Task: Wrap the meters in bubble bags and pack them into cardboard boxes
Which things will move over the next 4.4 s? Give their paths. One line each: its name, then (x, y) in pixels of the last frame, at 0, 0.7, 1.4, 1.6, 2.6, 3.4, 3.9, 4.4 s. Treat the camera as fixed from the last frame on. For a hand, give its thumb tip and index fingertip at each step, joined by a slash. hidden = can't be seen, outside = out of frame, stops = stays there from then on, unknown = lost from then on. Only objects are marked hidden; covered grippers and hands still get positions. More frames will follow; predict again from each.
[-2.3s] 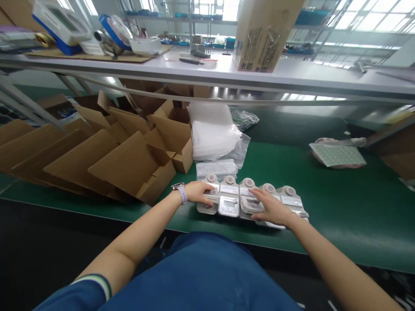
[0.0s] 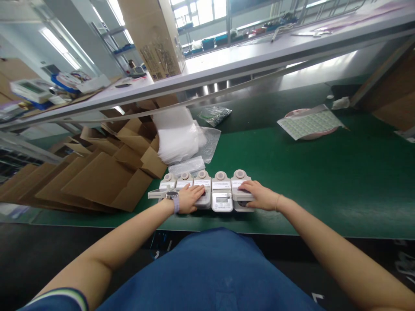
white water meter with blue base: (167, 187) (166, 192) (165, 194) (164, 193) (159, 195) (171, 187) (207, 188) (210, 183)
white water meter with blue base: (184, 187) (184, 187) (184, 187) (184, 187) (176, 192) (188, 185) (227, 189) (229, 180)
white water meter with blue base: (202, 191) (202, 190) (202, 190) (202, 190) (193, 187) (203, 192) (247, 182) (248, 177)
white water meter with blue base: (222, 193) (222, 193) (222, 193) (222, 193) (214, 189) (223, 195) (271, 184) (269, 178)
white water meter with blue base: (242, 191) (240, 189) (240, 188) (240, 188) (240, 188) (244, 188) (292, 179) (291, 175)
left hand: (196, 210)/(207, 190) (169, 202)/(165, 191) (155, 192)/(160, 193) (154, 192)/(158, 193) (153, 194)/(156, 192) (171, 191)/(172, 193) (208, 176)/(210, 175) (194, 173)/(190, 164)
right hand: (248, 207)/(238, 190) (224, 215)/(220, 199) unknown

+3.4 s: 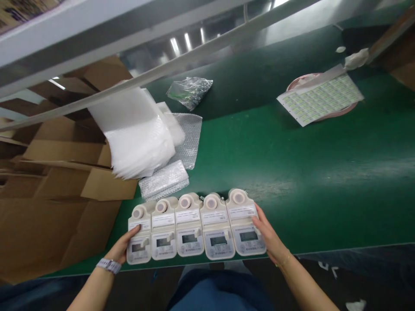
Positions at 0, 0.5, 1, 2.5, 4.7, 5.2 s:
white water meter with blue base: (140, 234) (194, 215) (196, 210) (185, 219) (191, 282) (190, 280)
white water meter with blue base: (163, 230) (220, 209) (219, 205) stops
white water meter with blue base: (189, 225) (247, 206) (247, 201) stops
white water meter with blue base: (217, 228) (278, 206) (276, 201) stops
white water meter with blue base: (245, 224) (308, 202) (307, 196) stops
clear bubble bag: (164, 181) (164, 181) (164, 181) (152, 201) hidden (173, 207)
left hand: (144, 230)/(148, 227) (192, 211)/(195, 201) (172, 198)/(165, 183) (141, 227)/(140, 228) unknown
right hand: (253, 214)/(250, 202) (316, 189)/(306, 187) (253, 229)/(273, 204) (172, 239)/(184, 215) (168, 303)/(205, 272) (171, 298)/(198, 271)

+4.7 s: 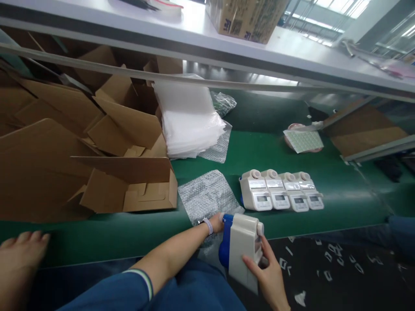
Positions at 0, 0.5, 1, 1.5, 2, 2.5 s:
white water meter with blue base: (243, 248) (242, 246) (234, 243) (222, 222) (219, 204) (208, 204)
clear bubble bag: hidden (208, 193) (238, 192) (234, 192) (208, 191) (195, 191)
right hand: (246, 253)/(260, 235) (241, 253)/(258, 233) (250, 243)/(236, 237) (238, 224)/(227, 217) (215, 208)/(227, 197) (213, 207)/(218, 196)

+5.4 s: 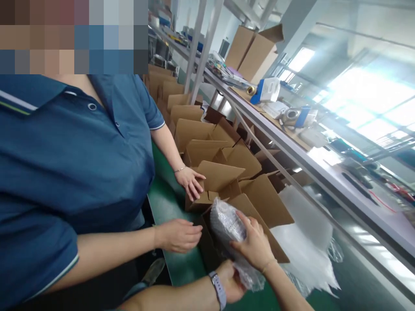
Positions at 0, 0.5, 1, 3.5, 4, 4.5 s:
white water meter with blue base: (229, 229) (215, 236) (197, 241) hidden hidden hidden
clear bubble bag: (233, 240) (215, 236) (196, 245) hidden hidden hidden
open cardboard box: (217, 242) (217, 242) (204, 233) (171, 183) stops
right hand: (235, 242)/(238, 214) (221, 259)/(225, 226) (236, 261)/(237, 243) unknown

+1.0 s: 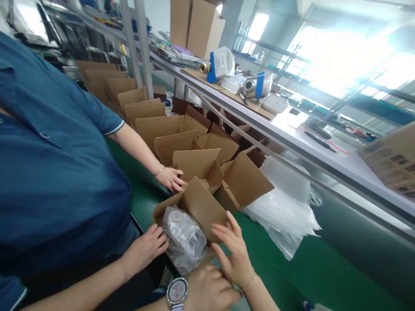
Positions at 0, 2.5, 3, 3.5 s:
open cardboard box: (193, 225) (144, 188) stops

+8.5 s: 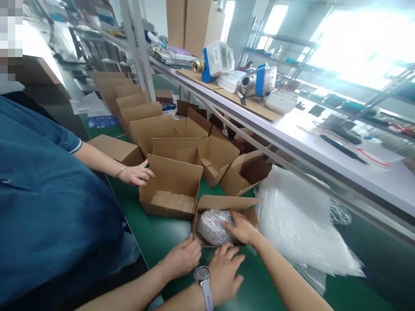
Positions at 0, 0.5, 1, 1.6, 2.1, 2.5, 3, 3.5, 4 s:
white water meter with blue base: (215, 226) (183, 270) (144, 230) hidden hidden hidden hidden hidden hidden
clear bubble bag: (215, 226) (182, 273) (143, 232) hidden hidden hidden hidden hidden hidden
clear bubble bag: hidden hidden hidden (305, 237) (282, 253) (269, 283) outside outside outside
bunch of bubble bags: (305, 226) (305, 226) (305, 226) (314, 231) (373, 305) stops
open cardboard box: (224, 220) (185, 271) (150, 233) hidden hidden hidden (198, 285) stops
open cardboard box: (171, 188) (171, 188) (205, 200) (219, 197) stops
left hand: (241, 281)/(247, 260) outside (171, 273)/(180, 258) (278, 298)/(292, 275) outside/(291, 292) outside outside outside outside
right hand: (222, 221)/(228, 210) (222, 274)/(213, 251) (213, 209)/(219, 208) (296, 274)/(291, 264) outside outside outside outside outside

